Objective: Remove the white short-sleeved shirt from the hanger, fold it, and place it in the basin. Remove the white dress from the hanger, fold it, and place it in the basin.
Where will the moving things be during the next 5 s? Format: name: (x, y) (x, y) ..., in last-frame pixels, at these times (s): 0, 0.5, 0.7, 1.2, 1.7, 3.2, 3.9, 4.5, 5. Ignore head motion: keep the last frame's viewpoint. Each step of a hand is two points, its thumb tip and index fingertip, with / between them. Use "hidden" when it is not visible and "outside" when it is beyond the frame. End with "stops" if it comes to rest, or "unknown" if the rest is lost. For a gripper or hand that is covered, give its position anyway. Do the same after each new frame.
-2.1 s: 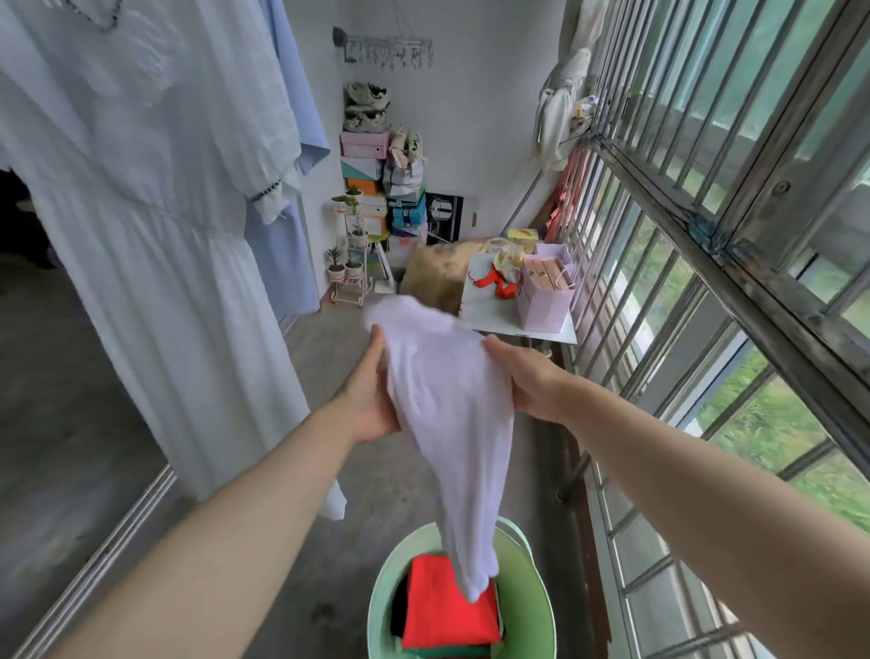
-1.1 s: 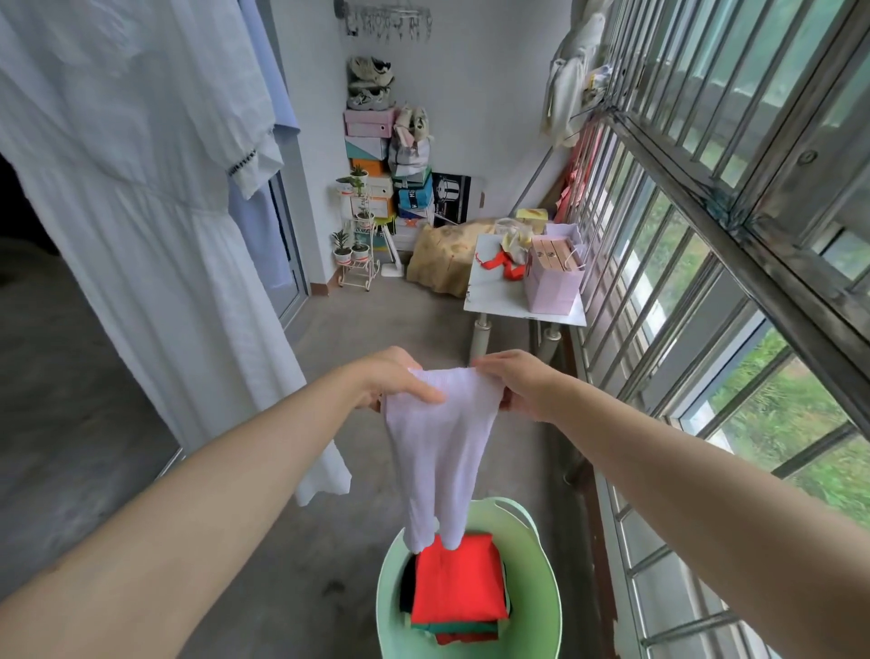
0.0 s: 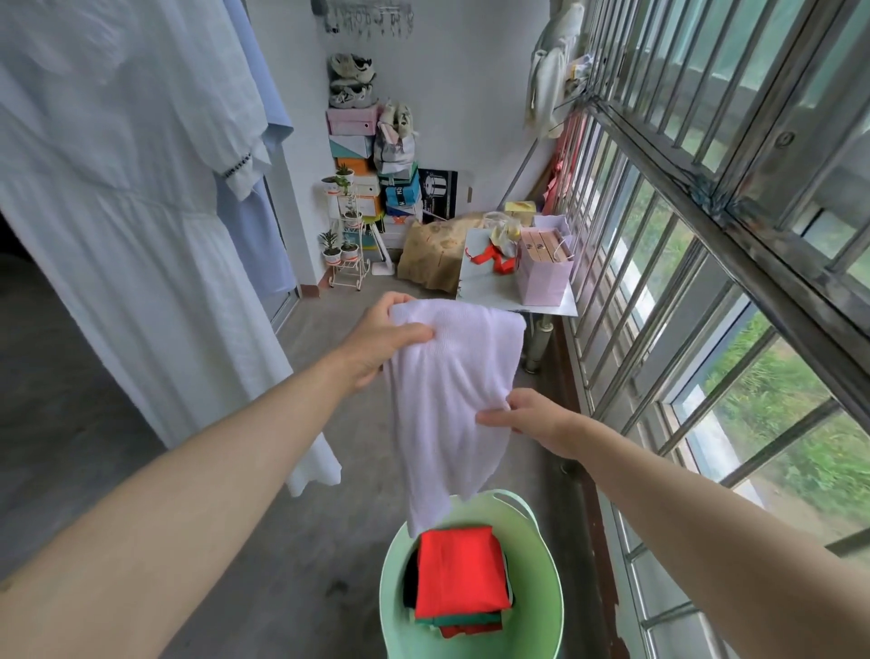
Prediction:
white short-sleeved shirt: (451, 397) (451, 406) (459, 439) (470, 474) (468, 510) (465, 566) stops
left hand: (437, 332)/(422, 305) (408, 341)/(441, 364) (435, 395)/(413, 387) (452, 459)/(447, 420) (432, 493)/(438, 484) (449, 566)/(450, 549) (443, 559)/(450, 544) (458, 493)/(467, 489) (350, 396)/(364, 394)
right hand: (472, 419)/(469, 411) (473, 358)/(467, 367) (478, 386)/(486, 388) (507, 472)/(485, 443) (504, 488)/(505, 491) (487, 580)/(477, 552) (487, 570)/(475, 554) (501, 497)/(490, 501) (417, 369)/(408, 382)

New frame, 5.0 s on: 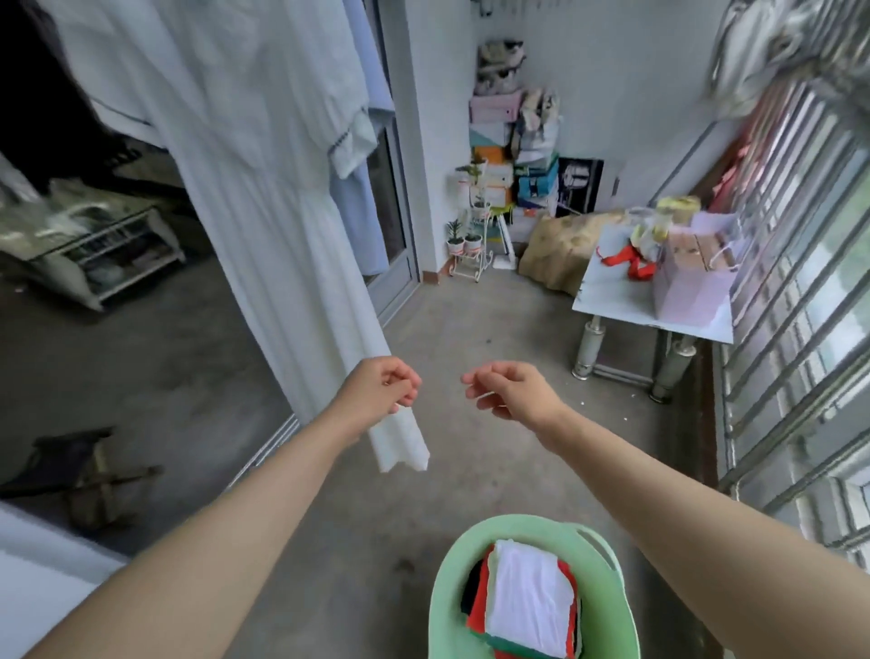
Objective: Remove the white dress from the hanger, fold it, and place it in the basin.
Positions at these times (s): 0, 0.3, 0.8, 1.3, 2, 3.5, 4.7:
white dress: (265, 190) (265, 190) (265, 190) (254, 152) (284, 123) (335, 174) (520, 297)
left hand: (406, 385)/(418, 386) (305, 251)/(319, 249) (245, 29)/outside outside outside outside (370, 71)/(382, 108)
right hand: (481, 370)/(466, 383) (391, 232)/(379, 242) outside outside outside outside (699, 79)/(705, 92)

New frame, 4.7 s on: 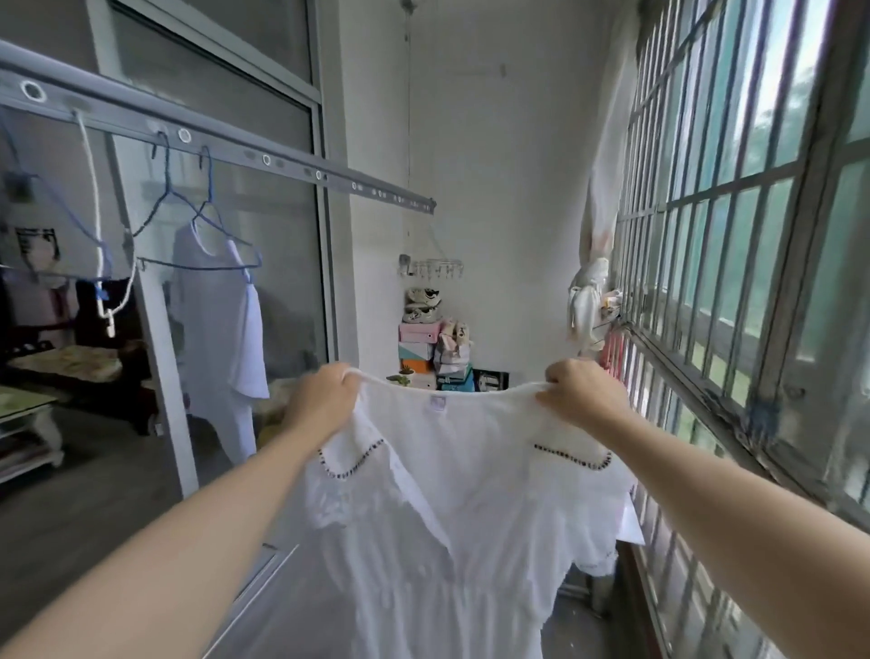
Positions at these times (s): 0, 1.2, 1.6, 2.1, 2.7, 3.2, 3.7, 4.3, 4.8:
white dress: (455, 523) (436, 553) (427, 540) (428, 526) (429, 521) (420, 505) (449, 514) (484, 530) (462, 525)
left hand: (348, 369)/(354, 391) (323, 403)/(336, 400) (341, 423)/(359, 403) (371, 395)/(357, 389) (438, 375)/(453, 371) (415, 368)/(419, 342) (381, 341)/(377, 325) (389, 460)/(406, 449) (429, 450)/(447, 473)
right hand: (551, 390)/(556, 399) (523, 412)/(525, 408) (507, 424)/(507, 409) (481, 392)/(499, 389) (428, 382)/(439, 386) (448, 409)/(453, 370) (460, 469)/(447, 462) (498, 391)/(472, 402) (483, 403)/(471, 379)

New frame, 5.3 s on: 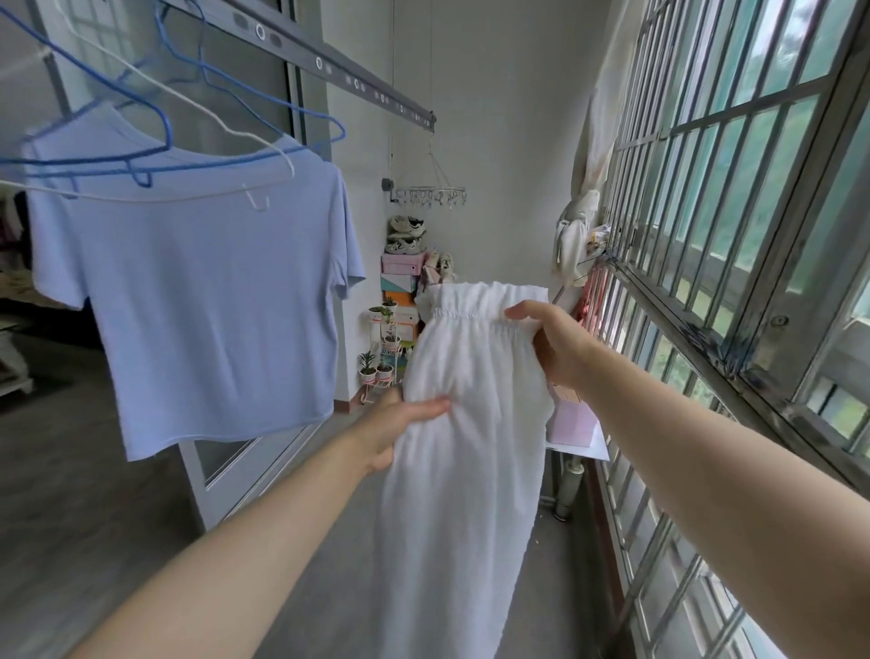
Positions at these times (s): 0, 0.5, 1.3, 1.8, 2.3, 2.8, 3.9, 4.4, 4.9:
white dress: (466, 448) (473, 510) (481, 523) (483, 522) (453, 539) (463, 496) (448, 537) (459, 552) (484, 525)
left hand: (452, 405)/(443, 391) (449, 395)/(449, 399) (438, 427)/(441, 405) (451, 403)/(457, 401) (431, 395)/(424, 405) (438, 445)/(448, 444) (457, 436)/(439, 402) (467, 476)/(452, 398) (459, 495)/(436, 424)
right hand: (500, 312)/(493, 317) (492, 432)/(492, 395) (500, 458)/(486, 405) (526, 396)/(523, 395) (494, 477)/(488, 475) (515, 423)/(500, 434) (496, 496)/(496, 422) (509, 470)/(511, 464) (521, 475)/(511, 465)

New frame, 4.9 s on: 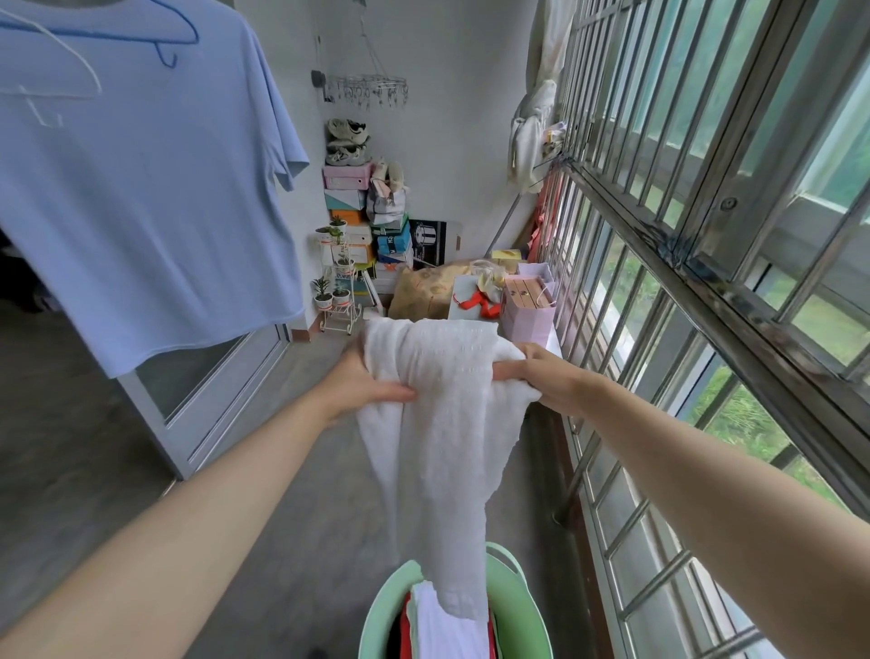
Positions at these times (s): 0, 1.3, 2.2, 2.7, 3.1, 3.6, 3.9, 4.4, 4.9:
white dress: (446, 421) (413, 412) (416, 457) (434, 427) (406, 393) (390, 402) (389, 402) (422, 455) (465, 474)
left hand: (420, 396)/(391, 330) (373, 368)/(369, 363) (390, 390)/(381, 398) (402, 439)/(374, 428) (358, 377)/(411, 392) (359, 400)/(376, 388) (352, 398)/(374, 391) (380, 452)/(393, 455) (421, 463)/(437, 458)
right hand: (480, 370)/(470, 362) (419, 421)/(442, 348) (432, 411)/(432, 409) (450, 402)/(464, 389) (427, 402)/(430, 389) (432, 417)/(420, 433) (452, 399)/(407, 427) (458, 461)/(457, 445) (499, 473)/(496, 467)

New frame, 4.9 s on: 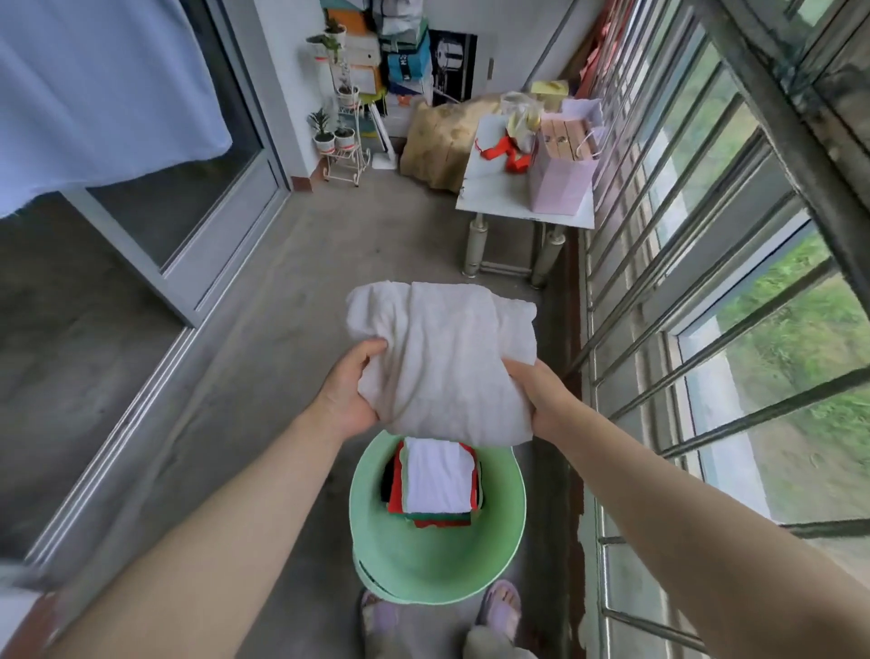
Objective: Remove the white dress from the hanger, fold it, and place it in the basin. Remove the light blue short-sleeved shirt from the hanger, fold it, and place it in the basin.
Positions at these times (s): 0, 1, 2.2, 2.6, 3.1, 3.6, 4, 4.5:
white dress: (446, 360) (439, 475) stops
left hand: (392, 344)/(413, 340) (425, 453)/(415, 462) (427, 501)/(423, 442) (432, 501)/(424, 444) (427, 496)/(426, 442) (407, 469)/(414, 453) (380, 439)/(386, 441) (325, 397)/(334, 402)
right hand: (487, 361)/(486, 353) (457, 463)/(463, 467) (431, 493)/(440, 437) (438, 496)/(441, 439) (445, 489)/(441, 437) (460, 469)/(458, 443) (467, 457)/(452, 452) (416, 413)/(399, 408)

